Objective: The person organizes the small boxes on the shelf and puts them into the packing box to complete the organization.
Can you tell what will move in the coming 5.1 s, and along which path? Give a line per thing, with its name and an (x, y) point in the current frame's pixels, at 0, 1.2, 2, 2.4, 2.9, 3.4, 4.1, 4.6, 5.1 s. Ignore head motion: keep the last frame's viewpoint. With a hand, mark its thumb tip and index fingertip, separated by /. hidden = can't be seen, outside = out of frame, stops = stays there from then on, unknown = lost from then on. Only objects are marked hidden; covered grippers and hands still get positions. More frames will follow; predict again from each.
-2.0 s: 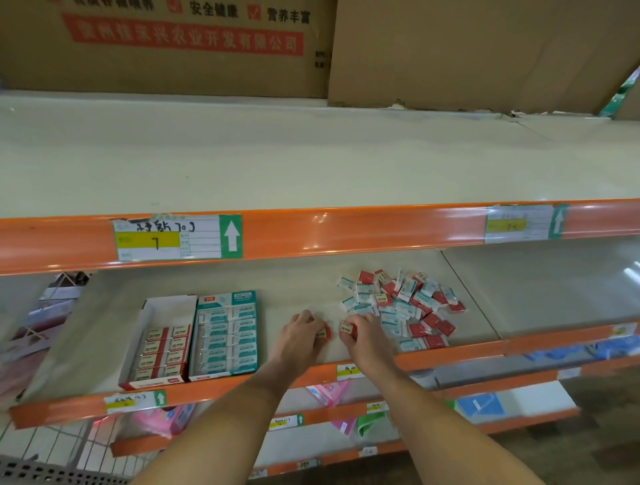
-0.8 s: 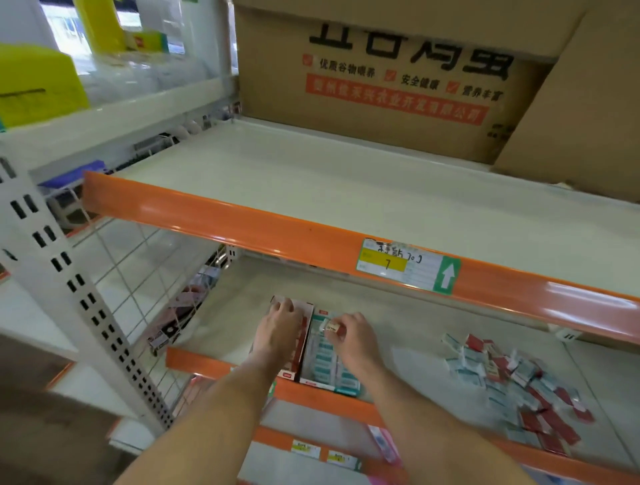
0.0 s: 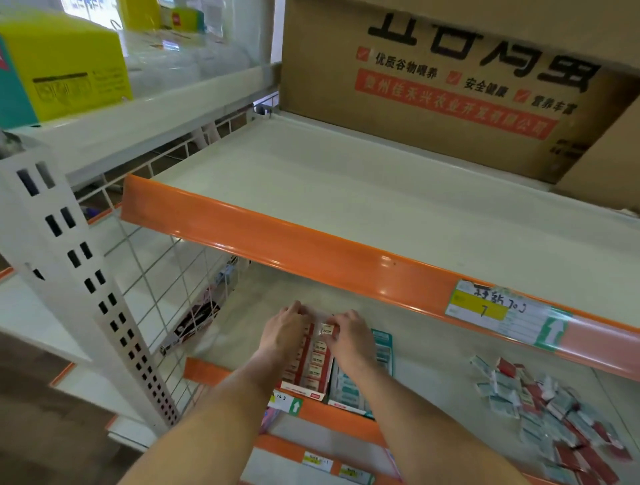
small teal box: hidden hidden hidden hidden (495, 388) (493, 396) (473, 405) (471, 422) (470, 417)
small teal box: hidden hidden hidden hidden hidden (514, 417) (502, 426) (501, 429) (496, 429)
left hand: (310, 317)/(313, 320) (304, 341)/(311, 317) (400, 382)/(408, 371) (449, 404)/(457, 395) (486, 417)/(493, 392) (485, 415)/(491, 392) (470, 408)/(465, 390) (469, 431)/(480, 396) (462, 417)/(457, 396)
right hand: (321, 333)/(326, 320) (351, 335)/(345, 321) (442, 390)/(432, 375) (488, 419)/(478, 397) (516, 446)/(509, 401) (498, 422)/(501, 412) (495, 432)/(504, 409) (488, 423)/(496, 415) (486, 430)/(495, 415)

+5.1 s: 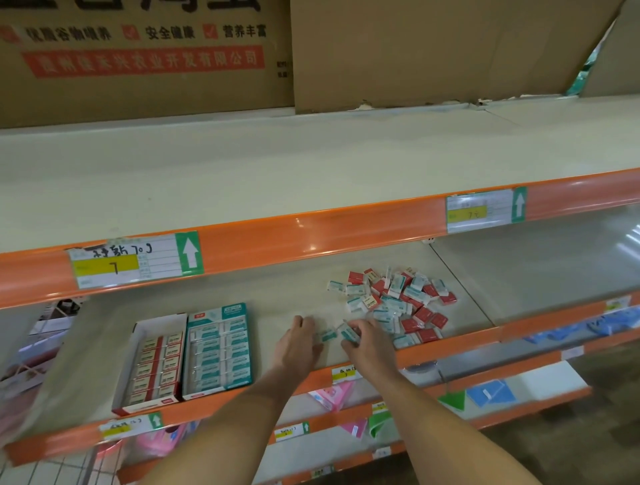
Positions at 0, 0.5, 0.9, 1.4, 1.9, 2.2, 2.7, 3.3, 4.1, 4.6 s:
small teal box: (327, 336) (315, 334) (256, 323) (203, 332) (203, 332) (204, 331) (205, 330) hidden hidden hidden
small teal box: (349, 334) (341, 331) (286, 318) (237, 329) (230, 328) (227, 328) (231, 326) (234, 326) hidden hidden
left hand: (320, 339)/(314, 324) (304, 332)/(310, 320) (248, 323)/(255, 311) (200, 343)/(212, 328) (209, 342)/(207, 334) (208, 343)/(207, 329) (208, 340)/(206, 330) (224, 332)/(224, 326) (313, 333)/(317, 323) (354, 328)/(362, 305)
right hand: (342, 339)/(348, 323) (338, 332)/(340, 319) (286, 320)/(285, 306) (236, 332)/(236, 315) (233, 340)/(228, 319) (229, 338)/(227, 326) (228, 341)/(230, 326) (238, 347)/(237, 317) (331, 331)/(331, 315) (379, 329)/(375, 320)

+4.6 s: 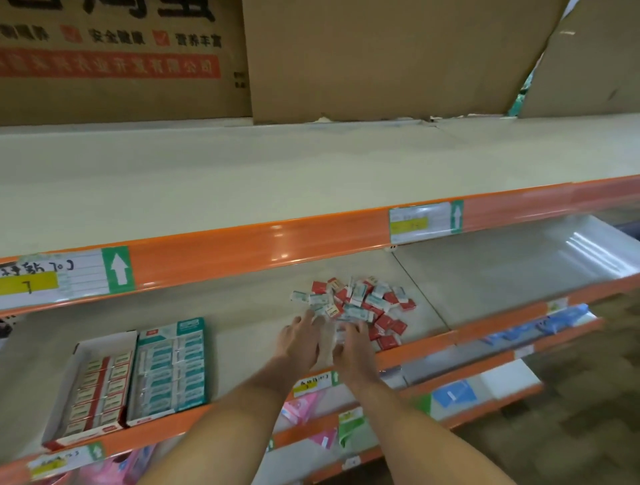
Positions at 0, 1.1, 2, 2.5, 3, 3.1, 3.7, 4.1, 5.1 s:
small red box: hidden hidden (304, 346) (289, 350) (184, 371) (169, 373) (128, 389) (145, 383) (97, 358)
small teal box: hidden hidden (333, 345) (319, 342) (223, 356) (205, 359) (172, 378) (190, 368) (135, 369)
left hand: (317, 339)/(325, 315) (332, 337)/(339, 313) (309, 353)/(305, 333) (298, 357)/(295, 342) (190, 379)/(190, 357) (173, 381)/(173, 358) (127, 397)/(133, 375) (145, 387)/(149, 366) (86, 365)/(108, 343)
right hand: (341, 339)/(338, 329) (337, 342)/(343, 329) (324, 353)/(326, 333) (306, 348)/(313, 335) (215, 364)/(219, 348) (200, 367)/(202, 347) (169, 386)/(166, 375) (189, 377)/(186, 366) (120, 374)/(117, 360)

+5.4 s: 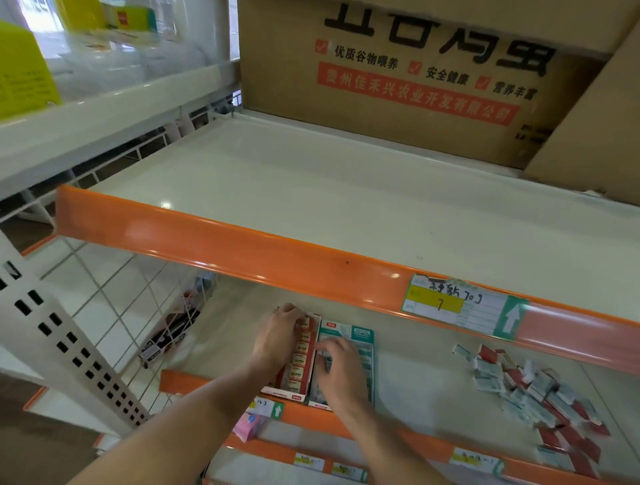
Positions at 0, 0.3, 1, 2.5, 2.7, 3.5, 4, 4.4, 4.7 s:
small teal box: hidden hidden hidden hidden hidden hidden (500, 402) (466, 403) (443, 395)
small teal box: hidden hidden hidden hidden hidden hidden (522, 410) (505, 410) (471, 411)
left hand: (298, 323)/(307, 323) (302, 324)/(305, 330) (307, 327)/(310, 320) (357, 333)/(365, 323) (392, 357)/(400, 348) (474, 414)/(493, 386) (486, 417)/(493, 393) (465, 411)/(461, 394) (445, 404)/(440, 380)
right hand: (315, 356)/(312, 346) (319, 356)/(315, 345) (317, 358)/(314, 345) (368, 369)/(359, 355) (393, 386)/(386, 373) (501, 430)/(521, 396) (516, 428)/(536, 402) (494, 414)/(504, 403) (464, 416)/(471, 391)

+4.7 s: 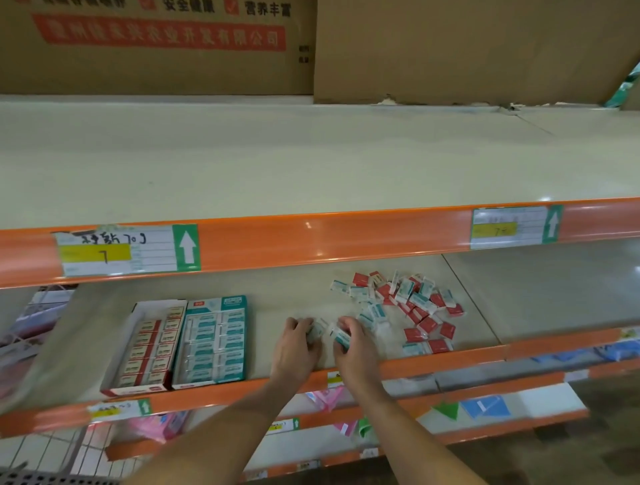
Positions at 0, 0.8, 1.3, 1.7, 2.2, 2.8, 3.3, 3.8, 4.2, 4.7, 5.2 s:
small teal box: (316, 331) (303, 335) (301, 340) (305, 340) (273, 323) (197, 334) (199, 339) (198, 339) hidden hidden hidden
small teal box: (340, 336) (335, 336) (333, 337) (333, 338) (296, 312) (233, 316) (228, 324) (225, 327) (211, 330) (225, 345) (232, 351)
left hand: (318, 339)/(313, 319) (301, 336)/(294, 322) (303, 352)/(307, 320) (305, 342)/(303, 315) (268, 321)/(274, 306) (199, 346)/(202, 333) (206, 346)/(209, 336) (202, 348)/(206, 341) (162, 339)/(170, 329) (180, 332)/(188, 324) (194, 350)/(197, 324)
right hand: (335, 343)/(338, 319) (331, 342)/(333, 319) (329, 344)/(324, 323) (328, 341)/(329, 326) (294, 315)/(296, 299) (229, 320)/(233, 306) (220, 326)/(227, 309) (219, 332)/(221, 311) (205, 330)/(205, 311) (214, 349)/(214, 329) (231, 361)/(222, 340)

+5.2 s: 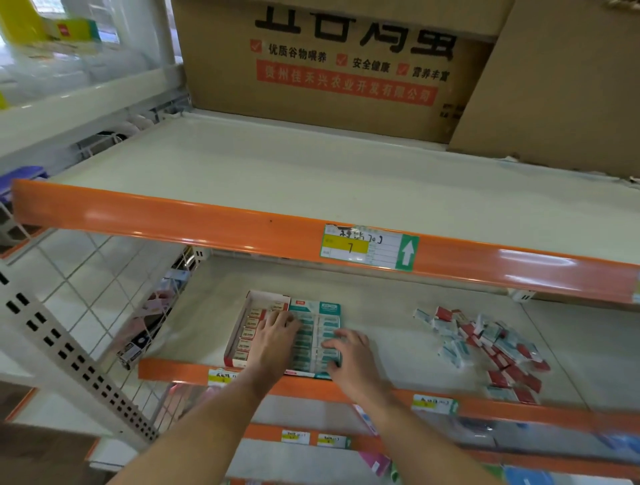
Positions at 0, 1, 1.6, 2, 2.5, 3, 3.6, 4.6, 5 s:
small teal box: hidden hidden hidden (467, 350) (469, 356) (452, 359) (429, 357) (420, 360) (422, 359)
small red box: hidden hidden hidden hidden (489, 368) (478, 360) (459, 366) (446, 369) (445, 368)
left hand: (300, 343)/(304, 320) (353, 339)/(359, 330) (419, 372)/(428, 364) (454, 380)/(468, 356) (483, 375)/(476, 362) (446, 374)/(454, 352) (424, 363)/(420, 340) (411, 368)/(415, 337) (414, 365)/(412, 333)
right hand: (329, 360)/(322, 340) (385, 360)/(381, 346) (451, 382)/(452, 363) (487, 393)/(493, 370) (495, 376)/(494, 360) (491, 362)/(485, 358) (445, 363)/(454, 352) (437, 375)/(440, 345) (439, 372)/(441, 355)

